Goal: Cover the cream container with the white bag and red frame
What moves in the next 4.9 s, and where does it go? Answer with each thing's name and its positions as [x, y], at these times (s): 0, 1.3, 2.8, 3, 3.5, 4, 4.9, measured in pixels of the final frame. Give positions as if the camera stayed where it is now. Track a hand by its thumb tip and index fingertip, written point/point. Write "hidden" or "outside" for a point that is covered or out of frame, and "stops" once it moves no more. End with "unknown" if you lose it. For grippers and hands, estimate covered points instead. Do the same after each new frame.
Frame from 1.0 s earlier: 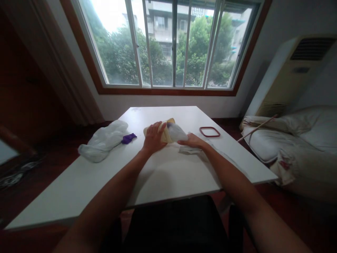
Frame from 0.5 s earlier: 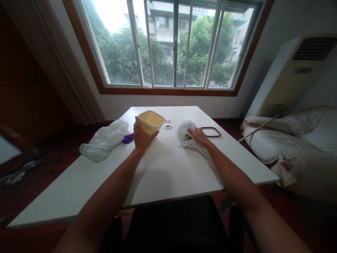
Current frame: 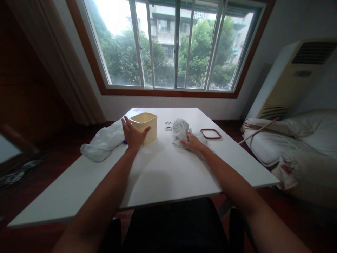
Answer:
filled white plastic bag: [182, 133] [179, 137] [176, 136] stops
left hand: [150, 128]/[126, 116] [178, 151]/[181, 139] [170, 147]/[163, 135] [167, 147]/[164, 137] [160, 144]/[159, 144] [164, 140]/[165, 142] [165, 133]/[168, 141]
right hand: [181, 141]/[182, 133] [180, 146]/[177, 139] [182, 149]/[182, 139] [184, 146]/[185, 143] [190, 139]/[190, 138] [189, 141]/[185, 137] [180, 140]/[180, 148]

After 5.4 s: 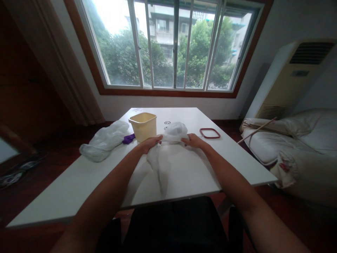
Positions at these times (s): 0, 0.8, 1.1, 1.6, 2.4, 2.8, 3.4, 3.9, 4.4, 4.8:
filled white plastic bag: [174, 134] [173, 138] [172, 138] [171, 138] [169, 140] [174, 144] [175, 141] [172, 141] stops
left hand: [164, 135]/[162, 144] [175, 153]/[175, 143] [169, 144]/[168, 143] [171, 146]/[172, 140] [170, 147]/[172, 147] [171, 143]/[173, 137] [171, 140]/[174, 138] [172, 139]/[173, 139] [172, 140]/[169, 142] [172, 137]/[171, 140]
right hand: [182, 140]/[184, 143] [175, 152]/[176, 149] [178, 147]/[172, 145] [175, 144]/[172, 145] [174, 141]/[172, 139] [178, 135]/[178, 139] [175, 140]/[179, 134] [176, 141]/[174, 133] [176, 140]/[175, 129] [177, 137]/[176, 134]

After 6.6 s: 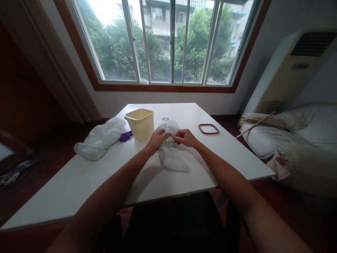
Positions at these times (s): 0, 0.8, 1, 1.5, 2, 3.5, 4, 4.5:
left hand: [172, 135]/[170, 132] [172, 136]/[170, 139] [172, 135]/[171, 132] [172, 133]/[171, 132] [172, 138]/[170, 132] [168, 134]/[166, 138] [164, 132]/[163, 135] [162, 131]/[162, 134]
right hand: [173, 139]/[176, 140] [174, 137]/[178, 138] [176, 139]/[178, 139] [174, 132]/[177, 139] [176, 135]/[181, 140] [178, 134]/[184, 137] [183, 133]/[184, 134] [189, 133]/[188, 134]

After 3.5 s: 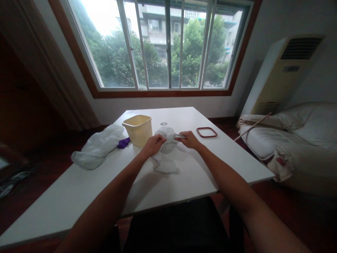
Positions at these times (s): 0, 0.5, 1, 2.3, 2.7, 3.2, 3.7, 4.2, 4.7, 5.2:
filled white plastic bag: [167, 143] [166, 140] [166, 139] [166, 140] [166, 140] [167, 140] [167, 141] [166, 141] [172, 135] [174, 134]
left hand: [165, 138]/[164, 142] [161, 137]/[161, 140] [160, 136]/[159, 139] [162, 137]/[163, 139] [163, 137]/[163, 139] [163, 138]/[163, 140] [163, 139]/[163, 141] [161, 150]/[156, 154] [165, 136]/[166, 135] [175, 151]/[177, 146]
right hand: [175, 138]/[181, 141] [180, 136]/[181, 138] [186, 136]/[186, 137] [176, 139]/[176, 137] [177, 137]/[177, 137] [178, 137]/[177, 137] [179, 137]/[178, 137] [179, 137]/[178, 137] [179, 136]/[178, 137] [173, 134]/[176, 137]

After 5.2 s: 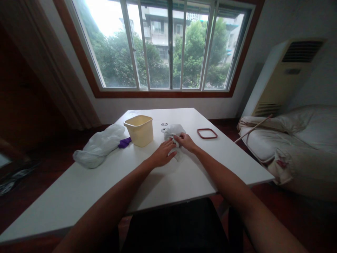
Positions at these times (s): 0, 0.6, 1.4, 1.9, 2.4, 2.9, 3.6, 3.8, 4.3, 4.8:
cream plastic container: [140, 131] [140, 131] [138, 130] [144, 131] [156, 134] [166, 134] [175, 133] [175, 131] stops
filled white plastic bag: [175, 136] [174, 136] [194, 118] [197, 123] [202, 127] stops
purple cloth: [125, 143] [125, 143] [125, 143] [125, 143] [125, 143] [125, 143] [125, 143] [124, 142] [147, 142] [161, 145]
left hand: [176, 153]/[178, 148] [175, 152]/[181, 146] [146, 132]/[137, 124] [145, 130]/[140, 126] [154, 132]/[149, 128] [162, 136]/[158, 132] [145, 137]/[141, 134] [139, 141]/[135, 144] [148, 138]/[148, 139] [164, 140]/[165, 138]
right hand: [174, 136]/[177, 139] [180, 136]/[180, 135] [196, 118]/[194, 118] [197, 123]/[196, 120] [171, 140]/[173, 132] [171, 143]/[175, 127] [177, 138]/[179, 126] [177, 136]/[179, 125] [186, 126]/[186, 123] [171, 138]/[170, 138]

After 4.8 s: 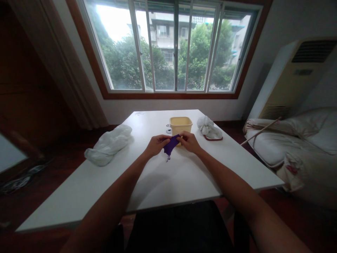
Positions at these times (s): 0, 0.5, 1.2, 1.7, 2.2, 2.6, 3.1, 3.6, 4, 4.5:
cream plastic container: [181, 129] [181, 129] [170, 131] [167, 136] [173, 141] [175, 144] stops
purple cloth: [171, 145] [183, 140] [179, 148] [182, 145] [182, 141] [178, 146] [177, 148] [175, 152] [176, 153] [176, 150]
left hand: [171, 140]/[172, 138] [168, 144]/[168, 145] [170, 144]/[156, 125] [168, 147]/[158, 126] [173, 150]/[168, 130] [175, 153]/[174, 133] [176, 155]/[178, 137] [174, 154]/[173, 133] [174, 152]/[173, 133] [176, 155]/[175, 134]
right hand: [177, 138]/[177, 138] [189, 128]/[187, 128] [183, 139]/[182, 140] [186, 134]/[185, 135] [184, 138]/[178, 136] [177, 151]/[172, 152] [174, 150]/[171, 151] [178, 153]/[172, 157] [178, 150]/[176, 154] [177, 151]/[174, 152]

